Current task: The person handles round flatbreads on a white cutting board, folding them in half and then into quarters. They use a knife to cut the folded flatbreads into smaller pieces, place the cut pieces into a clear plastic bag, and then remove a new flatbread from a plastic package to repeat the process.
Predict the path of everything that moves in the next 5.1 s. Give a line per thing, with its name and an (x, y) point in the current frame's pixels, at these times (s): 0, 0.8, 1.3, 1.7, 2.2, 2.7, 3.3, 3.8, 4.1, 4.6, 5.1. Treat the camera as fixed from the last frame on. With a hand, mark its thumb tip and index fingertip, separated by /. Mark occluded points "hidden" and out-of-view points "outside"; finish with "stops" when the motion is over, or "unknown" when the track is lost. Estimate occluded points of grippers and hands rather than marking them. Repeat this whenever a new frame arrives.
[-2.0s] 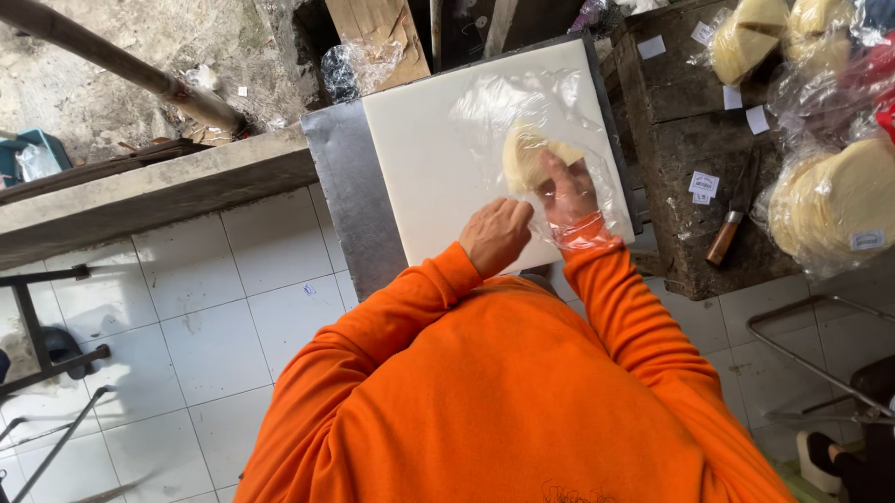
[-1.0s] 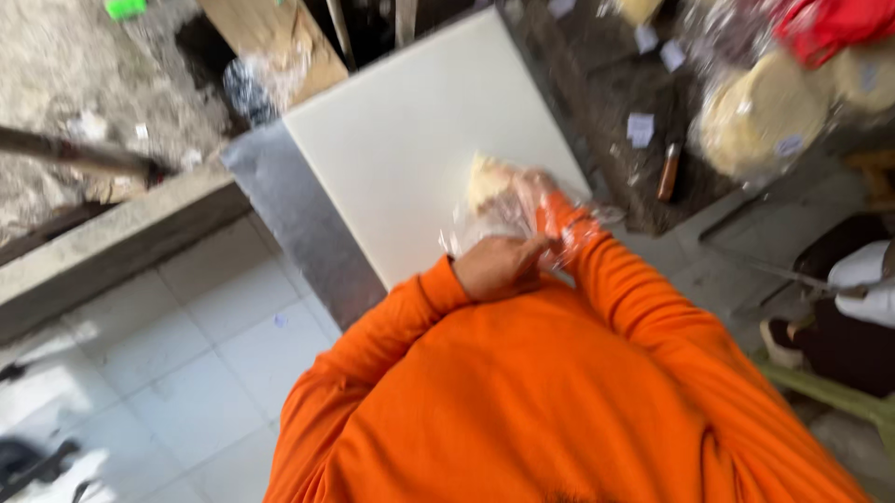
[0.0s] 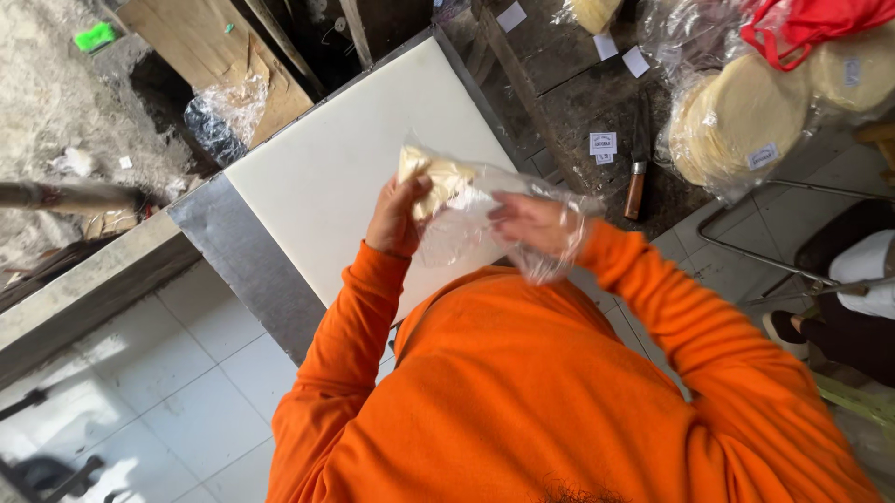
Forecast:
small clear bag of cut flatbread wedges: (438, 184) (574, 105) (592, 99) stops
larger clear bag of cut flatbread wedges: (594, 13) (594, 13) (581, 7) (563, 4) outside outside hidden hidden hidden hidden hidden
left hand: (424, 185)/(430, 166) (509, 111)/(485, 78) (502, 114)/(485, 86) (506, 113)/(489, 88) (509, 109)/(493, 86) (553, 38)/(524, 17) (574, 7)/outside (573, 4)/outside outside (576, 22)/outside (588, 38)/(559, 13)
right hand: (513, 231)/(495, 205) (598, 79)/(610, 66) outside/(611, 14) (547, 1)/(586, 21) outside outside outside outside outside outside outside

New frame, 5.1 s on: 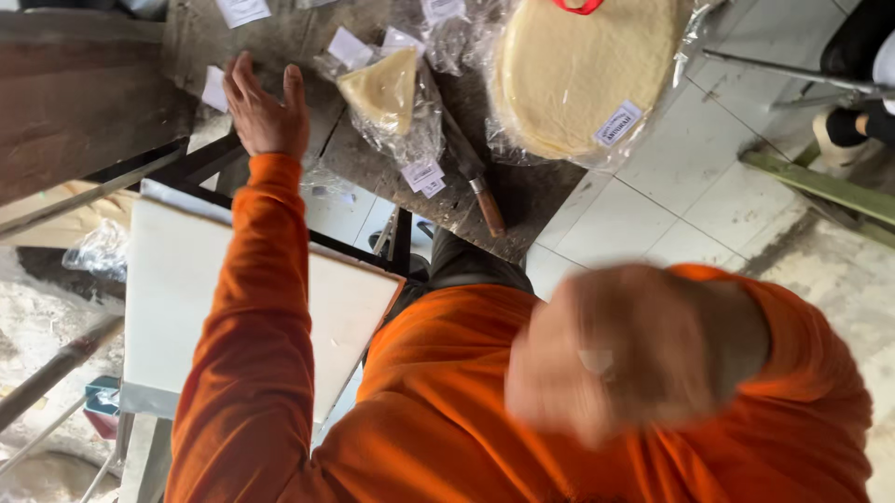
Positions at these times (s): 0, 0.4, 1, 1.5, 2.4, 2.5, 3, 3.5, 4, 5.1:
small clear bag of cut flatbread wedges: (382, 91) (413, 91) (294, 25) (242, 79) stops
round stack of thin flatbread: (590, 67) (590, 67) (592, 35) outside (275, 380) (271, 371) (287, 350) (218, 396) (260, 353) (285, 436)
clear plastic flatbread wrapper: (593, 67) (593, 67) (596, 35) outside (289, 350) (277, 344) (281, 326) (219, 353) (275, 311) (307, 375)
small white paper label: (618, 124) (618, 124) (630, 87) (639, 72) (296, 486) (285, 469) (301, 416) (182, 467) (205, 401) hidden
left hand: (300, 76)/(251, 63) (421, 98)/(377, 91) (289, 34)/(230, 5) (314, 235)/(279, 215) (210, 445)/(199, 410) (210, 417)/(179, 396) (248, 389)/(216, 392) (205, 423)/(197, 416) (286, 362)/(289, 357) (200, 502)/(201, 470)
right hand: (607, 362)/(579, 361) (589, 115)/(639, 97) (612, 82)/(652, 81) (669, 37)/(673, 47) (326, 443)/(330, 439) (341, 432)/(351, 422) (229, 368)/(217, 336) (227, 419)/(235, 402) (297, 359)/(304, 355) (276, 429)/(253, 416)

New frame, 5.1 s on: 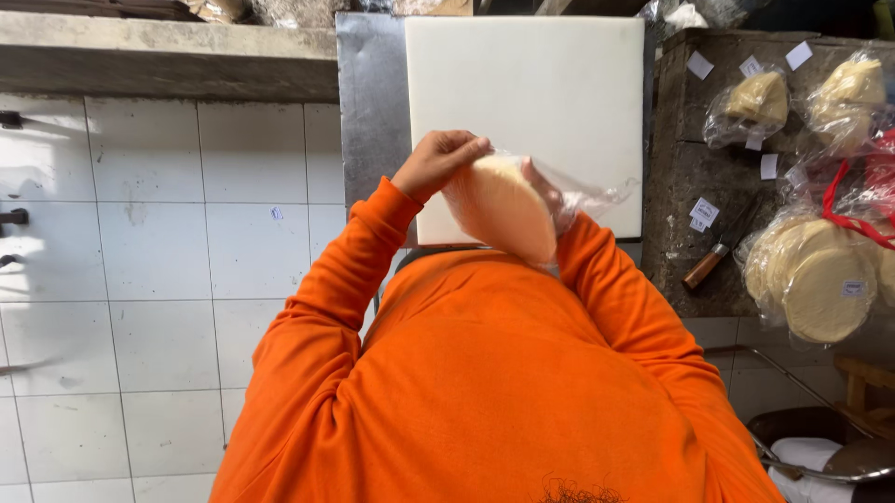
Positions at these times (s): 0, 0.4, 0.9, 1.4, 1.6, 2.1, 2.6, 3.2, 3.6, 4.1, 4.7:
round stack of thin flatbread: (502, 207) (486, 185) (485, 176) (493, 181) (498, 209) (489, 189) (542, 149) (535, 127) (536, 121) (514, 129) (512, 133)
clear plastic flatbread wrapper: (526, 204) (504, 186) (508, 177) (506, 179) (531, 203) (517, 195) (496, 141) (446, 191) (505, 208) (802, 168) (724, 182)
small white paper label: hidden hidden hidden hidden hidden hidden (555, 97) (482, 115) (445, 122) stops
left hand: (492, 146)/(487, 135) (486, 126)/(465, 131) (539, 188)/(533, 189) (567, 174)/(567, 165) (482, 132)/(497, 113) (481, 139)/(483, 138) (408, 107)/(420, 118) (358, 152)/(355, 168) (482, 175)/(479, 180) (490, 119)/(462, 95) (485, 116)/(461, 97)
right hand: (497, 195)/(494, 168) (533, 197)/(533, 182) (543, 203)/(534, 211) (515, 193)/(518, 182) (507, 179)/(493, 177) (533, 183)/(517, 176) (592, 165)/(573, 143) (522, 179)/(529, 143) (503, 210)/(499, 182) (788, 189)/(803, 164) (684, 191)/(705, 173)

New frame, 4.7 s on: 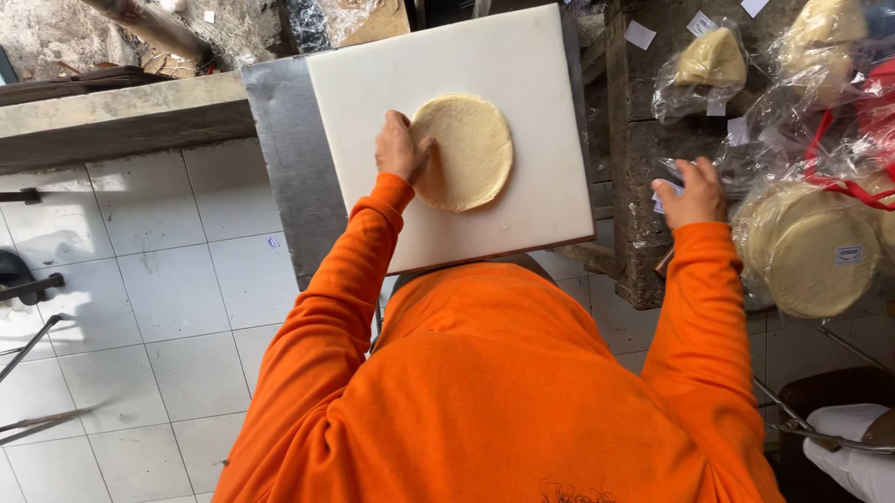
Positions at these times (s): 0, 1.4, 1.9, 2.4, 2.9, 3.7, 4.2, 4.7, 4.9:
round stack of thin flatbread: (460, 152) (335, 210) (412, 173) (426, 167) (444, 167) (470, 182) (465, 181) (452, 173) (448, 173)
small white paper label: (414, 141) (414, 141) hidden hidden hidden hidden hidden (431, 178) (436, 180)
left hand: (431, 140)/(405, 125) (334, 80)/(318, 52) (405, 174)/(381, 148) (403, 153)/(387, 141) (415, 144)/(401, 135) (427, 179)/(430, 174) (423, 181)/(426, 174) (424, 187)/(427, 179) (427, 186)/(433, 190)
right hand: (656, 186)/(679, 163) (462, 230)/(467, 197) (465, 221)/(489, 194) (462, 205)/(492, 187) (474, 194)/(499, 168) (427, 217)/(452, 182) (433, 206)/(445, 180) (442, 201)/(446, 187) (434, 206)/(444, 194)

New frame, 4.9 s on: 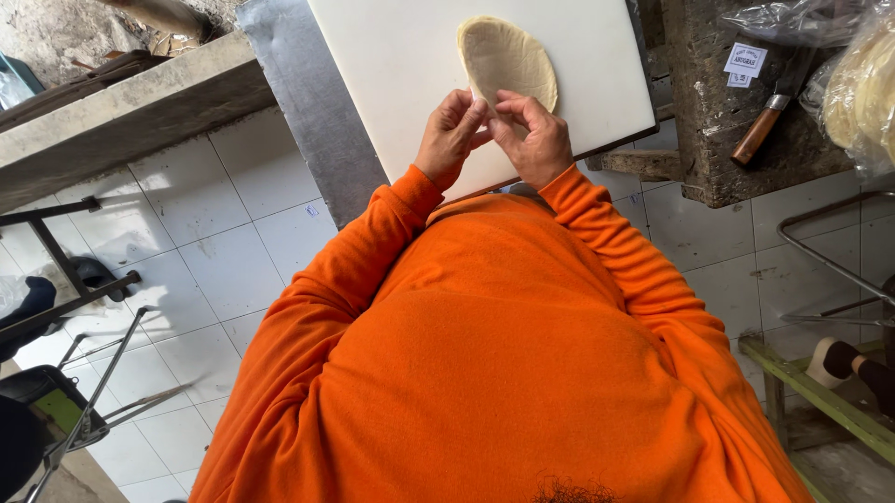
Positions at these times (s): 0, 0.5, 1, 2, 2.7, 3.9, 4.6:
round stack of thin flatbread: (508, 73) (525, 76) (542, 76) (450, 119) (477, 128) (484, 151) (457, 121)
small white paper label: (480, 106) (507, 100) (404, 126) hidden hidden hidden hidden
left hand: (478, 103)/(486, 107) (503, 98)/(507, 105) (388, 118)/(383, 119) (474, 133)/(464, 58) (473, 139)/(472, 70) (481, 155)/(484, 93) (518, 131)/(505, 52)
right hand: (491, 122)/(500, 107) (536, 93)/(541, 91) (572, 79)/(572, 56) (512, 127)/(508, 75) (522, 85)/(519, 35) (528, 97)/(521, 56) (510, 120)/(511, 69)

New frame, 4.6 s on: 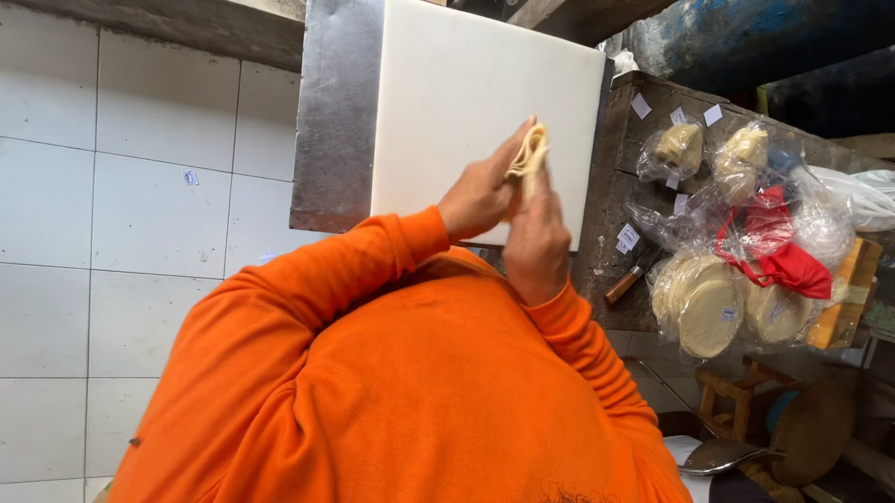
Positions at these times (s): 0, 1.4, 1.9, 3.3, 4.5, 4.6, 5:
round stack of thin flatbread: (529, 156) (524, 167) (512, 170) (493, 182) (485, 153) (487, 171) (488, 178)
left hand: (524, 190)/(538, 134) (509, 192)/(522, 136) (478, 172)/(495, 139) (487, 172)/(495, 129) (483, 179)/(496, 125) (476, 180)/(492, 126) (483, 166)/(496, 128)
right hand: (537, 177)/(565, 144) (527, 157)/(557, 123) (561, 163)/(554, 141) (525, 183)/(526, 151) (498, 170)/(526, 135) (508, 158)/(528, 125) (523, 172)/(524, 142)

